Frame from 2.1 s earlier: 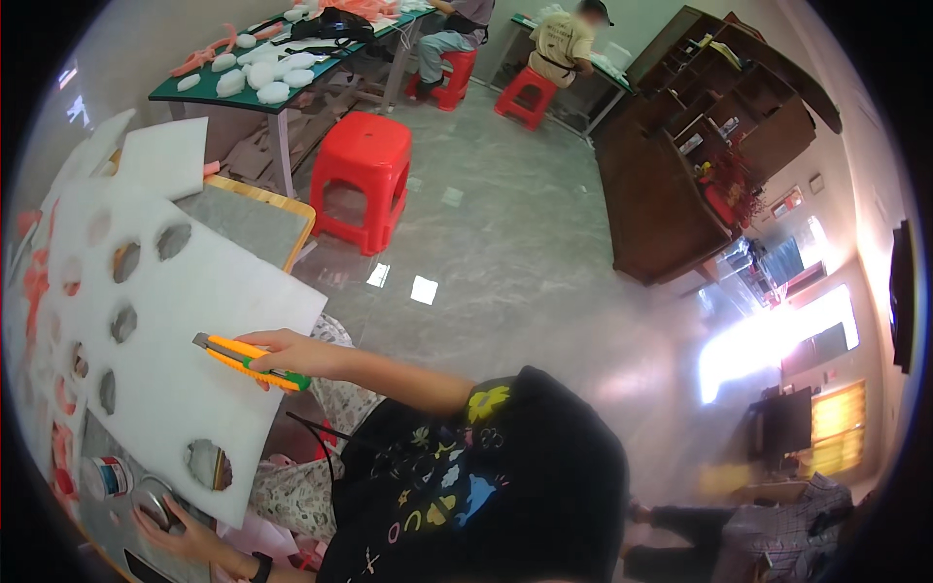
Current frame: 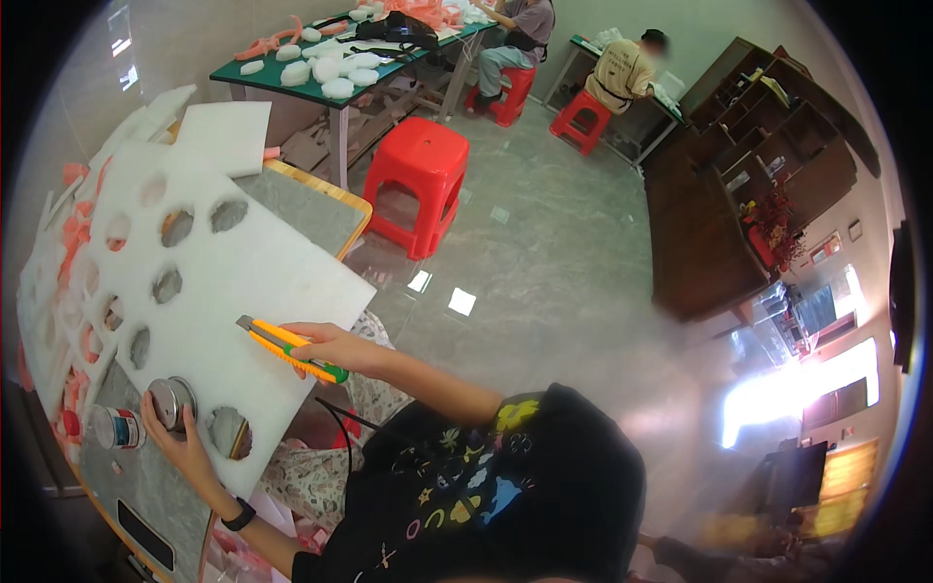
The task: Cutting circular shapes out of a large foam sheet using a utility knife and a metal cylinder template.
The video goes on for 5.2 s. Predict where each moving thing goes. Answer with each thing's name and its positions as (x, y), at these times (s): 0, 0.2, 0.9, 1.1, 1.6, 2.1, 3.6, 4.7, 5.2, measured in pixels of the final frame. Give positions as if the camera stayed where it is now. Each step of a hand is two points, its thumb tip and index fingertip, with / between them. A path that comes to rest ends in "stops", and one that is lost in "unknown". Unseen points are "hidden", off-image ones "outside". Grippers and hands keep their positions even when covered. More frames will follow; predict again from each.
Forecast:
left hand: (179, 408)/(146, 392) (180, 408)/(147, 392) (180, 408)/(146, 392) (180, 408)/(146, 392) (180, 407)/(146, 392) (179, 408)/(145, 393) (180, 411)/(146, 395) (185, 405)/(140, 388) outside

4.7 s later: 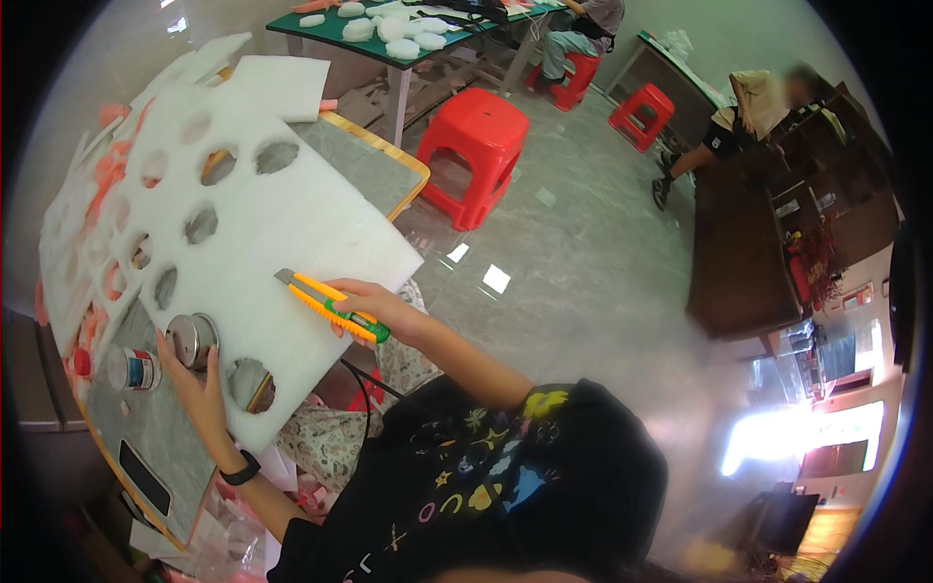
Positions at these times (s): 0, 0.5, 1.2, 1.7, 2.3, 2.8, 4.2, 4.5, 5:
orange and green utility knife: (332, 306) (333, 297) (335, 301) (338, 303) (330, 308) (333, 304) (350, 294) (341, 259) (331, 267)
shiny metal cylinder: (191, 341) (189, 339) (189, 339) (189, 339) (184, 324) (188, 299) (199, 287) stops
left hand: (206, 350)/(161, 328) outside (655, 488)/(684, 473) (236, 313)/(224, 283) (186, 326)/(164, 297) (194, 304)/(177, 270) (217, 290)/(188, 257) stops
right hand: (336, 303)/(317, 290) (335, 294)/(319, 281) (338, 296)/(325, 281) (340, 300)/(321, 286) (333, 309)/(316, 292) (333, 307)/(319, 285) (349, 296)/(343, 274) (343, 272)/(333, 237) (331, 281)/(318, 246)

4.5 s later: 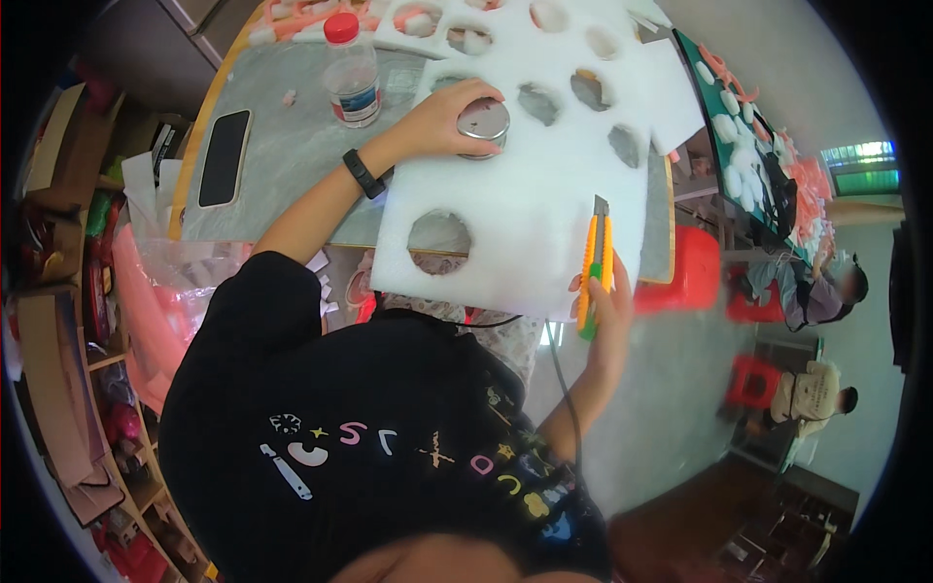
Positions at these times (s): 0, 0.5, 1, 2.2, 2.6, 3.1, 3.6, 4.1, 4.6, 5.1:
orange and green utility knife: (596, 268) (582, 260) (604, 250) (591, 188) (588, 187) (586, 192) (581, 193) (586, 203) (587, 205) (587, 216)
shiny metal cylinder: (483, 125) (488, 129) (548, 161) (541, 162) stops
left hand: (489, 146)/(498, 103) (499, 149)/(508, 105) (549, 186)/(567, 144) (533, 180)/(560, 146) (536, 183)/(562, 147) (534, 183)/(562, 149) (532, 179)/(559, 146) stops
right hand: (592, 279)/(605, 247) (575, 269)/(588, 235) (600, 261)/(613, 227) (596, 204)/(590, 163) (592, 202)/(580, 177) (590, 205)/(582, 194) (584, 202)/(574, 183) (586, 209)/(585, 207) (583, 206)/(586, 212) (582, 214)/(583, 220)

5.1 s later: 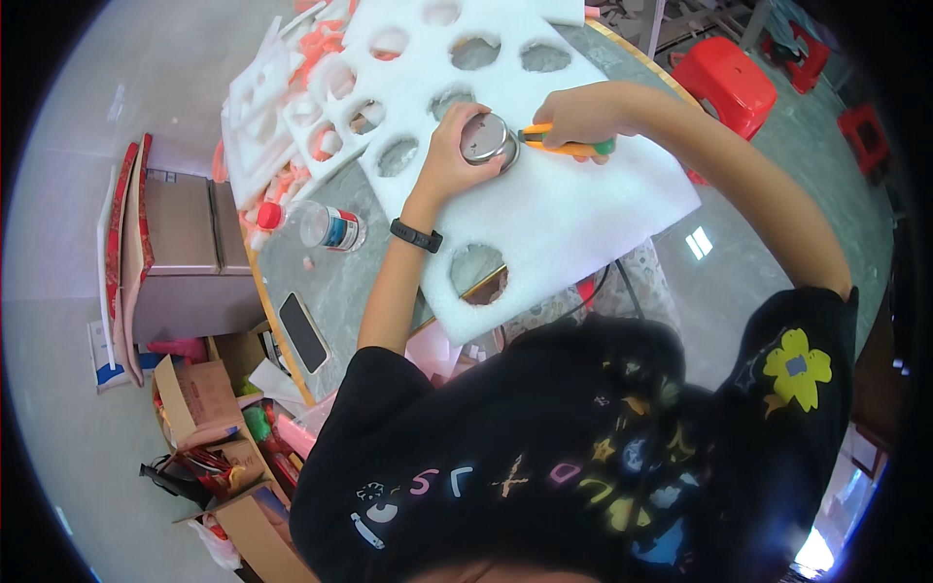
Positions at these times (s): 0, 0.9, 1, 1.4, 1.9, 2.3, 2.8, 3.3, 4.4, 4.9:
orange and green utility knife: (564, 141) (571, 146) (569, 148) (552, 111) (543, 90) (580, 83) (504, 119) (503, 132) (513, 139) (512, 141)
left hand: (501, 156)/(489, 113) (497, 158)/(489, 115) (498, 158)/(490, 113) (500, 155)/(491, 111) (502, 155)/(491, 110) (505, 154)/(493, 110) (486, 133)/(492, 114) (490, 140)/(496, 117) (487, 135)/(495, 115) (486, 133)/(495, 113)
right hand: (558, 145)/(567, 148) (560, 153)/(568, 157) (559, 155)/(571, 157) (547, 122)/(542, 100) (523, 60)/(525, 77) (581, 44)/(602, 69) (496, 127)/(520, 129) (486, 154)/(507, 156) (501, 173)/(520, 165) (502, 177)/(518, 166)

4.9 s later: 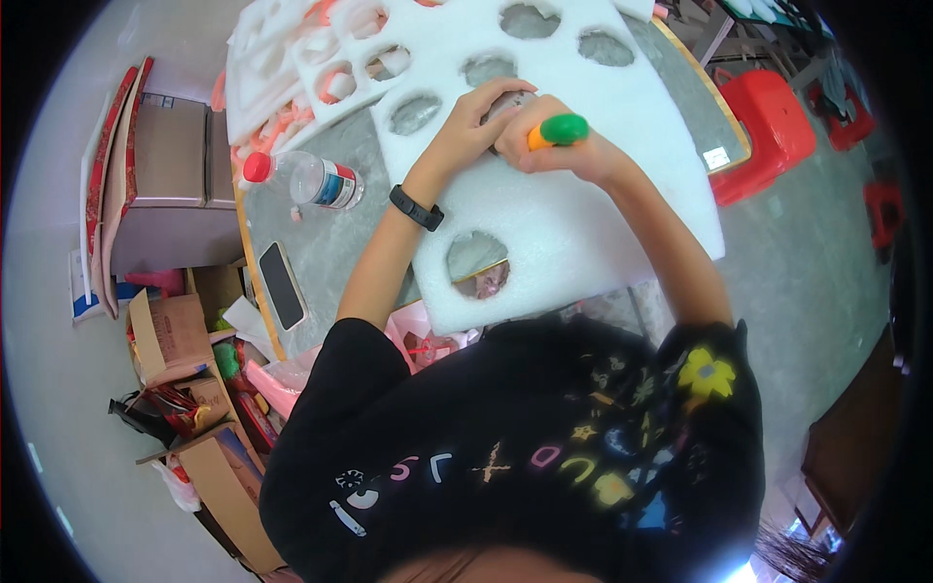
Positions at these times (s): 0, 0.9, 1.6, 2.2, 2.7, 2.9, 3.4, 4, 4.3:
orange and green utility knife: (548, 136) (562, 126) (543, 122) (536, 124) (578, 120) (587, 115) (597, 115) stops
right hand: (528, 173)/(547, 163) (553, 161)/(569, 153) (530, 164)/(543, 160) (517, 160)/(536, 157) (581, 111)/(587, 126) (594, 96)/(598, 117) (621, 84)/(618, 107) stops

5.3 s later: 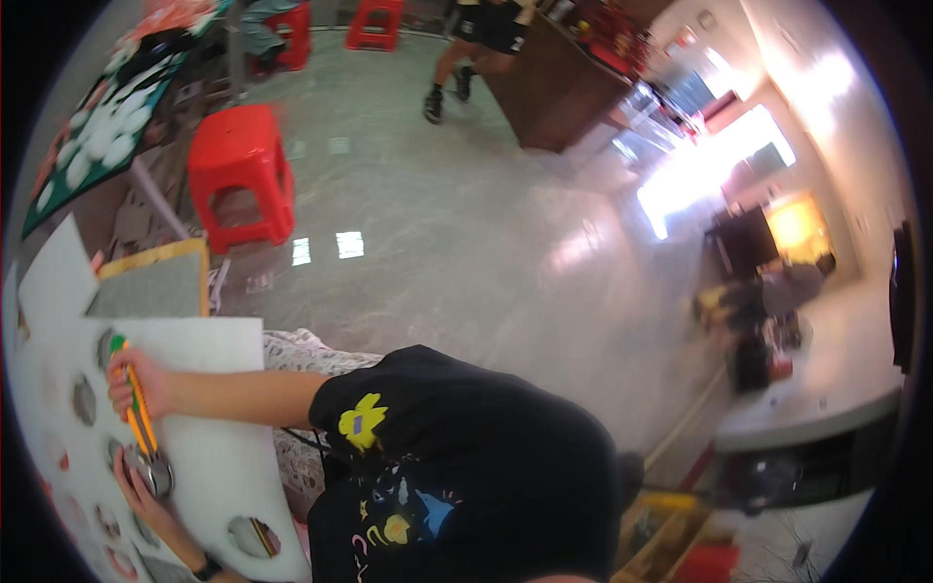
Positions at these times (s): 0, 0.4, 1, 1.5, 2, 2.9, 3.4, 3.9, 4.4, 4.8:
orange and green utility knife: (134, 401) (133, 398) (136, 395) (140, 396) (154, 389) (142, 388) (137, 396) (141, 400) (137, 394) (146, 405)
left hand: (129, 469)/(121, 448) (126, 466)/(118, 443) (118, 483)/(92, 466) unknown
right hand: (111, 362)/(126, 378) (107, 363)/(120, 375) (108, 357)/(123, 373) (111, 360)/(127, 378) (124, 345)/(136, 362) (113, 357)/(129, 374) (107, 360)/(123, 379) (110, 368)/(125, 388) (109, 361)/(124, 382) (117, 370)/(132, 386)

